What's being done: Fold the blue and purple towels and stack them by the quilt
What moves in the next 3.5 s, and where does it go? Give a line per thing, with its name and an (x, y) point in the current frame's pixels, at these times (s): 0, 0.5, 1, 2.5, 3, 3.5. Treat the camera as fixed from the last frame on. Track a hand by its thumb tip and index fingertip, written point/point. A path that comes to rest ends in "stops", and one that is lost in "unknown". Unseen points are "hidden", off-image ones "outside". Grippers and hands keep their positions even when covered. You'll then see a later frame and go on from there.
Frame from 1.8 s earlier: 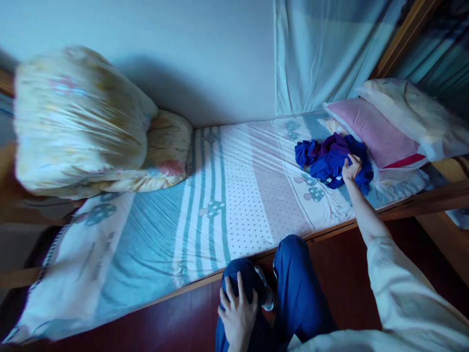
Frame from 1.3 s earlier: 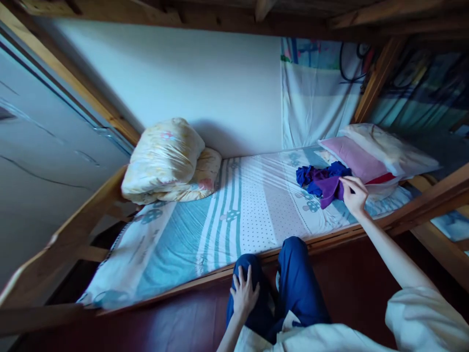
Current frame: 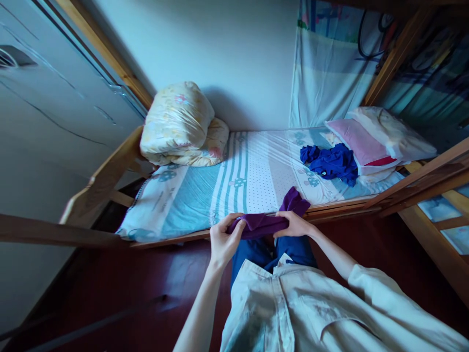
purple towel: (270, 222) (247, 235) (224, 239) (233, 190) (233, 190) (238, 168)
left hand: (243, 218)/(245, 219) (205, 239)/(207, 238) (152, 220)/(144, 242) (111, 186)/(103, 180) (134, 181)/(131, 188) (158, 148)/(158, 153)
right hand: (272, 238)/(275, 227) (273, 238)/(278, 236) (305, 218)/(296, 215) (341, 159)/(336, 159) (331, 158)/(331, 161) (305, 141)/(305, 142)

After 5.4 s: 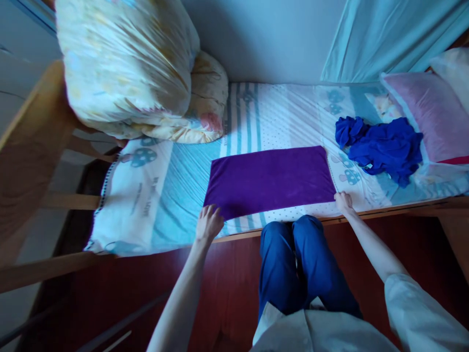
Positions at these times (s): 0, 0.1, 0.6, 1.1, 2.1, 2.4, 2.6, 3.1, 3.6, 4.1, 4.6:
purple towel: (269, 181) (267, 181) (260, 177) stops
left hand: (220, 214)/(222, 208) (235, 204)/(234, 194) (256, 201)/(249, 189) (252, 200)/(248, 188) (253, 199)/(248, 188) (253, 199)/(248, 188) (252, 199)/(248, 188) (252, 198)/(248, 187) (217, 197)/(211, 189) (241, 171)/(235, 163) (260, 189)/(256, 178)
right hand: (336, 197)/(332, 198) (329, 194)/(325, 193) (250, 191)/(243, 181) (267, 188)/(262, 180) (306, 177)/(310, 166) (272, 189)/(275, 177) stops

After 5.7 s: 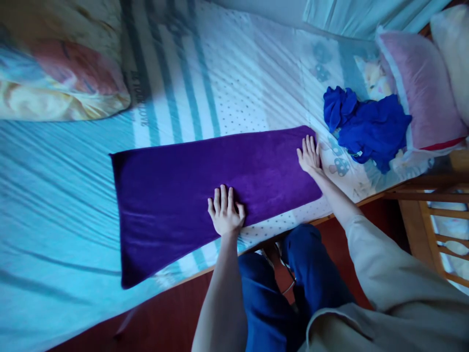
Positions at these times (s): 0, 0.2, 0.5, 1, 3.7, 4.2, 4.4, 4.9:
purple towel: (224, 188) (224, 188) (224, 188) (224, 188) (236, 181) (274, 184) (313, 207) hidden
left hand: (238, 202)/(232, 185) (238, 203)/(232, 185) (237, 204)/(231, 186) (238, 203)/(232, 186) (257, 217)/(261, 216) (274, 235)/(272, 238) (251, 264)/(249, 252) unknown
right hand: (296, 149)/(300, 137) (255, 163)/(250, 147) (253, 155)/(247, 140) unknown

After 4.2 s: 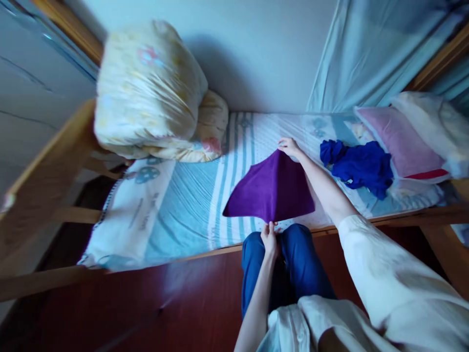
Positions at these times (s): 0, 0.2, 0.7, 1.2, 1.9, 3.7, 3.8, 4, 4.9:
purple towel: (273, 188) (284, 192) (287, 200) (297, 211) (295, 218) (278, 194) (278, 195) (279, 198) (275, 196)
left hand: (271, 219)/(271, 226) (254, 213)/(255, 217) (190, 166)/(186, 172) (187, 170)/(179, 168) (230, 189)/(221, 182) (249, 223)/(245, 220) (248, 225)/(245, 223) (248, 230)/(248, 229) (260, 188)/(255, 180)
right hand: (276, 149)/(277, 146) (299, 140)/(300, 139) (363, 144)/(360, 140) (398, 177)/(384, 159) (358, 183)/(358, 176) (311, 212)/(313, 212) (312, 213)/(313, 213) (311, 217)/(313, 217) (288, 183)/(291, 175)

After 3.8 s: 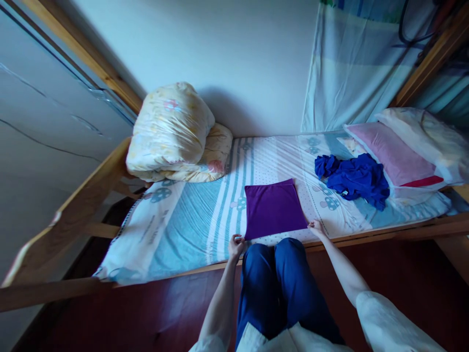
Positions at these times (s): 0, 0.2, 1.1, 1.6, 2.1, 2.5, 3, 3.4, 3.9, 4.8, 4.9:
left hand: (245, 240)/(242, 237) (244, 244)/(244, 243) (258, 203)/(253, 195) (255, 196)/(249, 190) (253, 198)/(247, 191) (252, 222)/(247, 212) (250, 242)/(245, 232) (245, 244)/(246, 241) (247, 242)/(246, 243) (245, 231)/(243, 229) (246, 227)/(244, 226)
right hand: (308, 226)/(310, 226) (308, 230)/(309, 230) (285, 197)/(287, 189) (285, 193)/(288, 185) (285, 191)/(289, 183) (287, 194)/(290, 186) (297, 220)/(297, 211) (305, 224)/(303, 220) (305, 228)/(306, 230) (301, 218)/(301, 217) (298, 214)/(300, 214)

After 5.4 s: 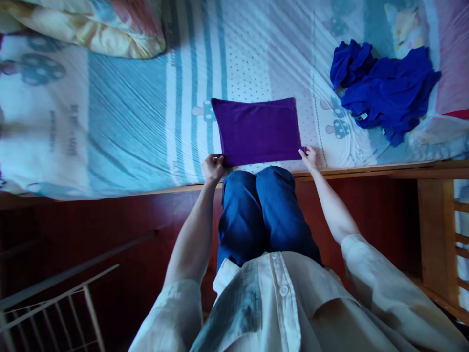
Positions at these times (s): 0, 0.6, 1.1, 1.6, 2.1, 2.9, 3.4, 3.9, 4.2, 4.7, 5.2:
purple towel: (258, 131) (258, 132) (257, 131) (258, 130) (258, 135) (256, 136) (258, 142) (257, 142) (258, 142) (257, 141) (258, 146)
left hand: (220, 156)/(219, 156) (222, 156)/(222, 159) (224, 160)/(219, 151) (236, 162)/(239, 150) (234, 168)/(239, 158) (225, 158)/(225, 157) (223, 162)/(218, 167) (223, 163)/(219, 167) (225, 164)/(218, 154) (235, 168)/(235, 155) (230, 171)/(236, 161)
right hand: (297, 146)/(301, 149) (297, 146)/(300, 151) (300, 149)/(302, 143) (293, 155)/(288, 145) (295, 159)/(288, 152) (292, 150)/(294, 149) (292, 150)/(297, 153) (291, 151)/(295, 153) (294, 153)/(298, 144) (292, 163)/(289, 150) (294, 163)/(288, 155)

